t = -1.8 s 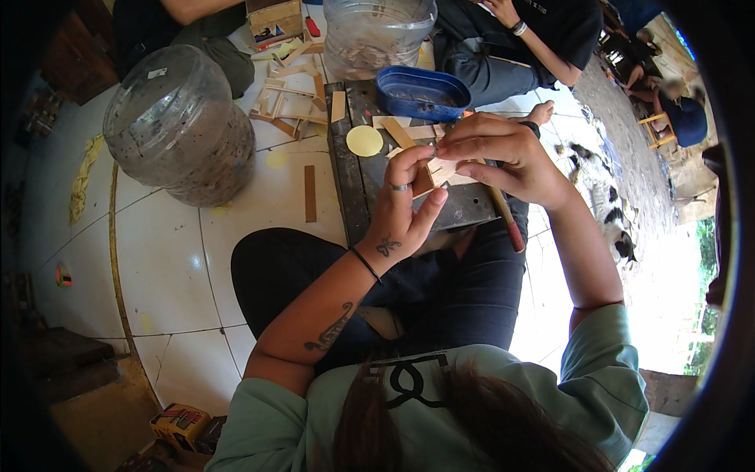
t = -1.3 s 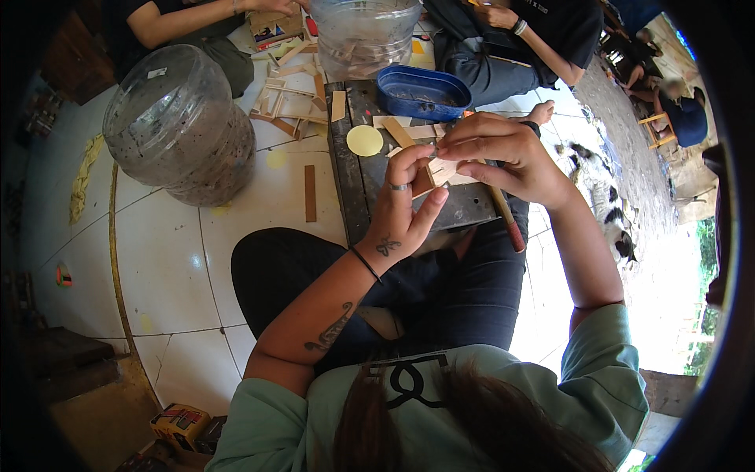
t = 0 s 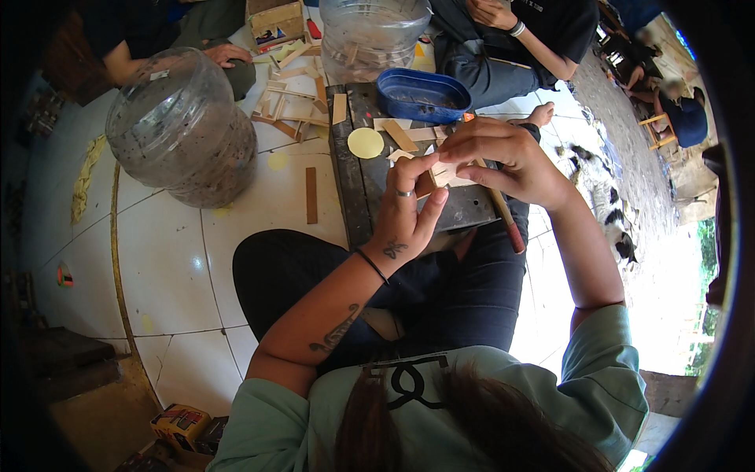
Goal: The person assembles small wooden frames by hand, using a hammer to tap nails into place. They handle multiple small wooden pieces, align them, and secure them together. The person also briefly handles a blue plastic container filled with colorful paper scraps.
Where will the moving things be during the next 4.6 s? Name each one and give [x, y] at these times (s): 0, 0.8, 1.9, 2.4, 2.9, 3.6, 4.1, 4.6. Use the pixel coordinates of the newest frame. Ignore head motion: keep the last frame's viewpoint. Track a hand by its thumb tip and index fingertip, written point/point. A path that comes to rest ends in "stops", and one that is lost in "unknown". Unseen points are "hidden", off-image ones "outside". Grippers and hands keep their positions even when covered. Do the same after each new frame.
wooden-handled hammer: [501, 206] [484, 175] [493, 193] [521, 188] [507, 200] [499, 213] [496, 202] [507, 192]
flat pale wooden slat: [445, 172] [445, 154] [437, 159] [435, 150] [436, 147] [446, 154] [436, 152] [434, 150]
small stack of narrow wooden strips: [425, 183] [416, 179] [414, 178] [408, 174] [408, 173] [421, 179] [410, 175] [407, 176]
left hand: [443, 193]/[432, 158] [436, 184]/[424, 152] [434, 180]/[420, 149] [430, 176]/[415, 145] [431, 176]/[416, 145] [442, 187]/[429, 155] [432, 179]/[418, 147] [427, 178]/[411, 146]
right hand: [462, 176]/[448, 159] [494, 209]/[503, 185] [526, 275]/[528, 227] [532, 265]/[532, 221] [500, 283]/[506, 234] [491, 285]/[499, 242] [507, 276]/[517, 233] [519, 268]/[525, 222]

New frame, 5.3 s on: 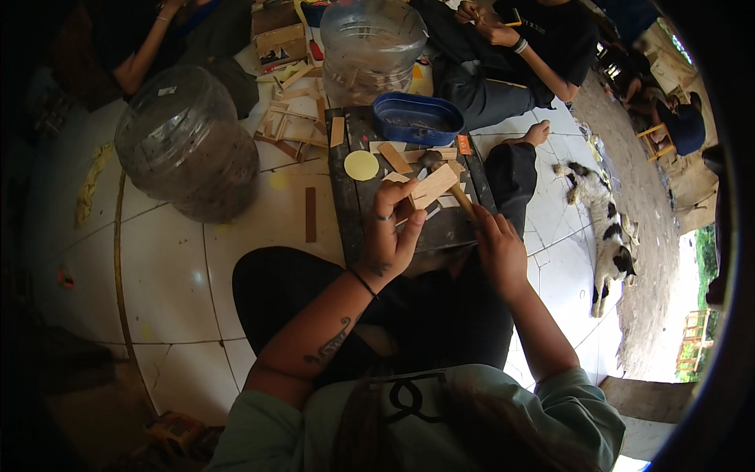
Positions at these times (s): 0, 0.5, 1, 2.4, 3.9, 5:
wooden-handled hammer: [464, 202] [475, 221] stops
flat pale wooden slat: [433, 186] [432, 202] stops
small stack of narrow wooden strips: [403, 209] [412, 211] [413, 210] [418, 208] stops
left hand: [424, 214]/[414, 182] [431, 224]/[419, 192] [433, 223]/[419, 193] [442, 226]/[422, 179] [436, 225]/[420, 176] [436, 213]/[424, 171]
right hand: [480, 232]/[480, 201] [444, 210]/[428, 189] [448, 205]/[432, 191] [455, 207]/[437, 193] stops

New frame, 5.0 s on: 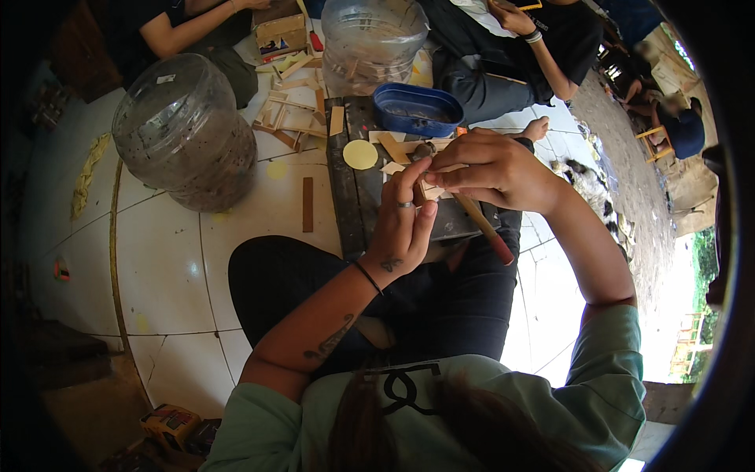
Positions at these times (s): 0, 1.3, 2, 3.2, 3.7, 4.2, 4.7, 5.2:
wooden-handled hammer: [468, 208] [474, 186] [502, 191] [459, 210] [466, 188] [479, 199] stops
flat pale wooden slat: [434, 189] [435, 164] [424, 159] [413, 172] [445, 213] [451, 345] [452, 334] [437, 316]
small stack of narrow wooden strips: [419, 192] [411, 185] [400, 180] [389, 181] [407, 215] [414, 310] [410, 301] [398, 298]
left hand: [435, 203]/[424, 160] [424, 188]/[415, 160] [411, 183]/[405, 158] [399, 184]/[394, 159] [418, 220]/[419, 197] [426, 323]/[428, 315] [428, 310]/[430, 292] [435, 298]/[430, 289]
right hand: [458, 194]/[436, 182] [487, 220]/[490, 192] [517, 274]/[518, 230] [495, 275]/[490, 233] [482, 219]/[488, 193] [453, 340]/[444, 330] [446, 317]/[450, 306] [440, 297]/[450, 288]

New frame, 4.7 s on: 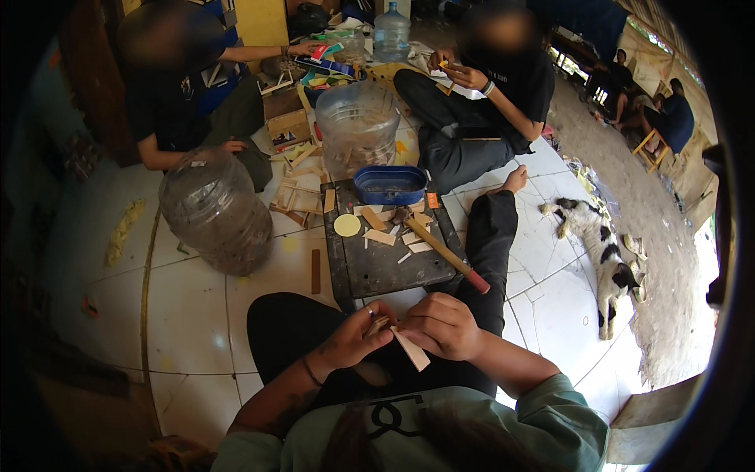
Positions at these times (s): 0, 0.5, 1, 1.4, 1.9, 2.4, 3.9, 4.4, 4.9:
flat pale wooden slat: [410, 349] [398, 336] [399, 307] [415, 330] [411, 324] [395, 295] [385, 234] stops
small stack of narrow wooden strips: [377, 326] [369, 325] [383, 331] [390, 366] [387, 355] [360, 301] [369, 248] [387, 255] [361, 245]
left hand: [391, 331]/[396, 320] [397, 322]/[396, 318] [399, 315]/[399, 305] [413, 334]/[413, 322] [408, 328]/[414, 314] [390, 289]/[393, 289] [382, 251]/[382, 244] [395, 260]/[390, 253] [374, 249]/[373, 247]
right hand: [405, 336]/[401, 323] [401, 321]/[404, 311] [407, 318]/[410, 302] [413, 334]/[421, 324] [420, 323]/[426, 315] [448, 263]/[441, 259] [427, 282]/[428, 279] [398, 245]/[402, 241] [421, 240]/[423, 231]

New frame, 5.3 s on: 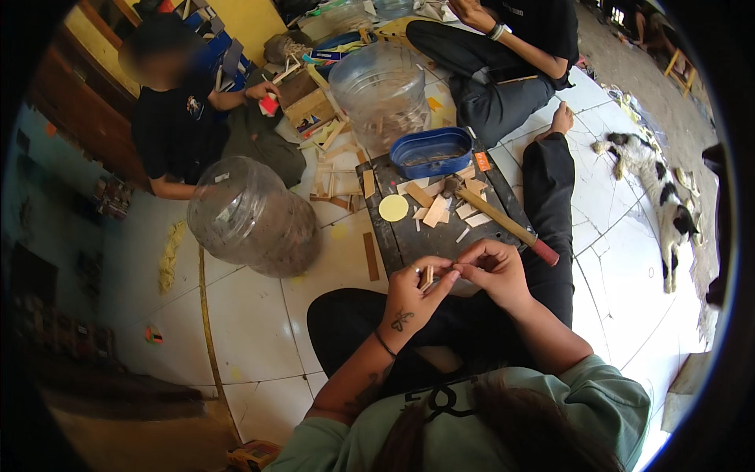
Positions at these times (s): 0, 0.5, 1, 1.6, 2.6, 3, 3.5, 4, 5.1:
flat pale wooden slat: [435, 211] [435, 211] [436, 211] [435, 212] [463, 226] [462, 221] [459, 219] [456, 222] [470, 228]
small stack of narrow wooden strips: [427, 277] [425, 282] [371, 302] [367, 302] [440, 243] [440, 244] [439, 235] [439, 232] [445, 245]
left hand: [455, 274]/[447, 267] [449, 274]/[447, 276] [383, 298]/[387, 289] [337, 291]/[365, 286] [421, 231]/[447, 229] [449, 241]/[453, 228] [446, 241]/[446, 202] [446, 238]/[449, 206] [440, 248]/[452, 236]
right hand: [459, 269]/[461, 265] [457, 262]/[450, 260] [447, 188]/[444, 206] [449, 221]/[451, 219] [485, 230]/[475, 228] [484, 224]/[476, 225] [481, 217]/[478, 220] [471, 232]/[457, 215] [478, 244]/[477, 216]

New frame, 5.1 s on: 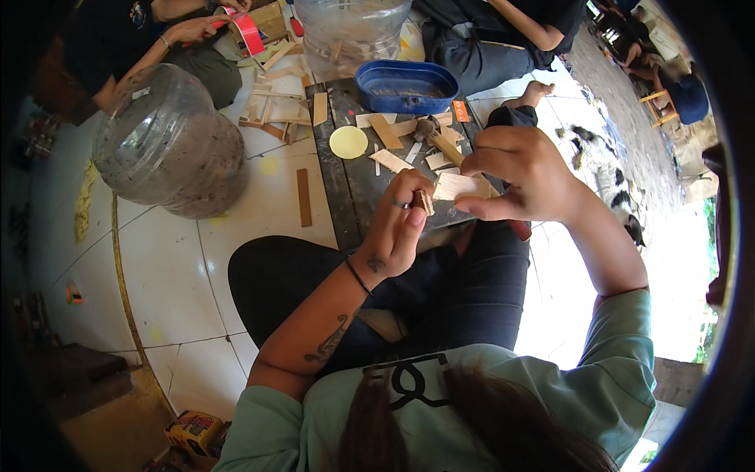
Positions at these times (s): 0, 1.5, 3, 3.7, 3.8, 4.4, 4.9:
flat pale wooden slat: [460, 186] [437, 201] [431, 201] [438, 195] [438, 197] [438, 196] [443, 191]
small stack of narrow wooden strips: [425, 202] [425, 206] [407, 205] [414, 204] [414, 206] [420, 202] [426, 201]
left hand: [423, 206]/[431, 191] [443, 219]/[435, 182] [433, 224]/[415, 180] [440, 219]/[422, 179] [440, 223]/[421, 180] [435, 221]/[424, 182] [438, 221]/[428, 185]
right hand: [469, 208]/[474, 174] [453, 185]/[448, 164] [455, 185]/[439, 164] [462, 184]/[446, 167] [464, 184]/[445, 167] [461, 177]/[438, 164] [470, 170]/[449, 165]

